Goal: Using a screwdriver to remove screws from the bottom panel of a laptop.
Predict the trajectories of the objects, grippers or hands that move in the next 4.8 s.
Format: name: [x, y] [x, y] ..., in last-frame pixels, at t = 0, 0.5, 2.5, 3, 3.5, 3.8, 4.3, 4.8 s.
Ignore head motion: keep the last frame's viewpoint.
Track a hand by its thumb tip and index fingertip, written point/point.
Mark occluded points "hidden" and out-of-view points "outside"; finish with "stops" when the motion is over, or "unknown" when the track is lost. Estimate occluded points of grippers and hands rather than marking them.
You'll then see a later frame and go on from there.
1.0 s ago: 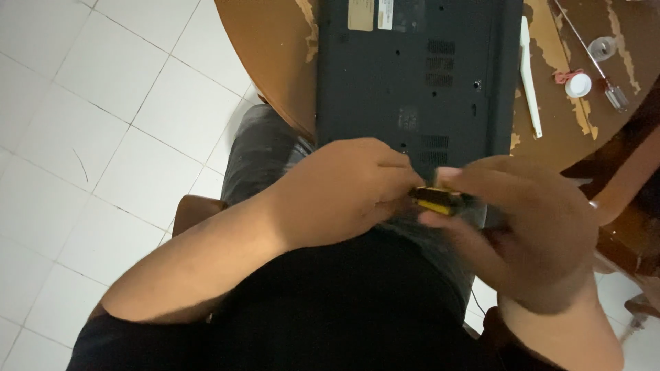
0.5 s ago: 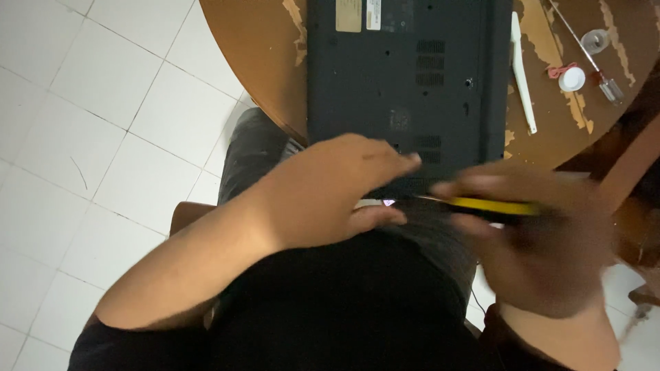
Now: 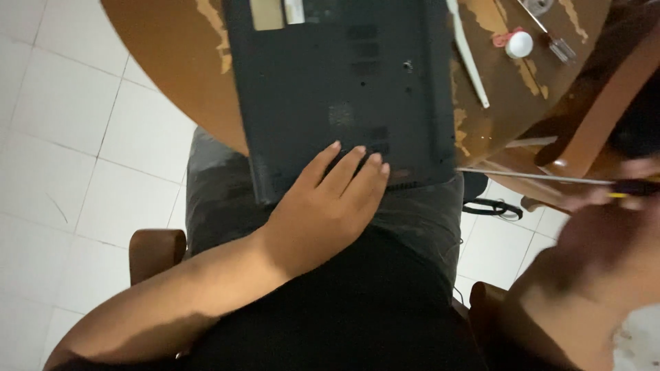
black and yellow screwdriver: [588, 182] [586, 193] [517, 160] [523, 159] [532, 154] [538, 146] outside outside
black laptop with stickers on its underside: [338, 67] [359, 63] [330, 67] [327, 53] [337, 48] [331, 42] [326, 55] [327, 74]
left hand: [371, 181]/[388, 170] [405, 183]/[412, 172] [272, 183]/[275, 181] [261, 179]/[276, 151] [264, 170]/[278, 137] [273, 167]/[283, 143] [287, 189]/[265, 112] [296, 165]/[257, 117]
right hand: outside/[649, 185] [631, 198]/[659, 184] [530, 178]/[522, 170] [526, 178]/[535, 172] [553, 166]/[552, 158] [543, 160]/[545, 145] outside outside

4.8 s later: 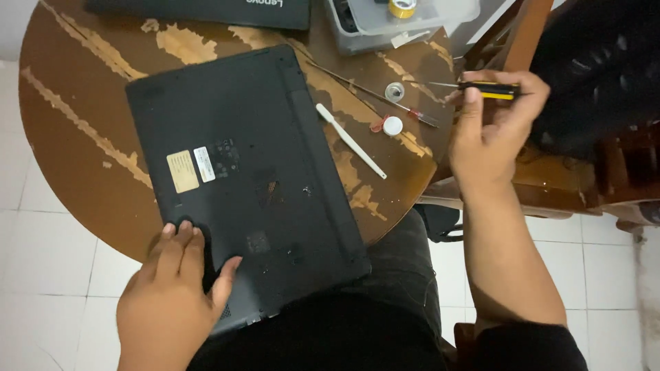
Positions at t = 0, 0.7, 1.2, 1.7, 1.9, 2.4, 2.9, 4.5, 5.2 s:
black and yellow screwdriver: [464, 87] [454, 87] [457, 89] [454, 91] [453, 93] [473, 94] [432, 186] [437, 200] outside
left hand: [237, 262]/[195, 237] [234, 262]/[195, 234] [232, 259]/[193, 234] [229, 259]/[191, 232] [230, 260]/[192, 233] [225, 258]/[190, 234] [305, 293]/[310, 235] [250, 322]/[268, 276] [164, 222]/[124, 164]
right hand: [477, 90]/[500, 81] [466, 87]/[489, 78] [474, 88]/[498, 82] [469, 92]/[491, 90] [468, 94]/[491, 91] [505, 91]/[521, 93] [466, 172]/[469, 159] [446, 180]/[460, 189] [18, 142]/outside

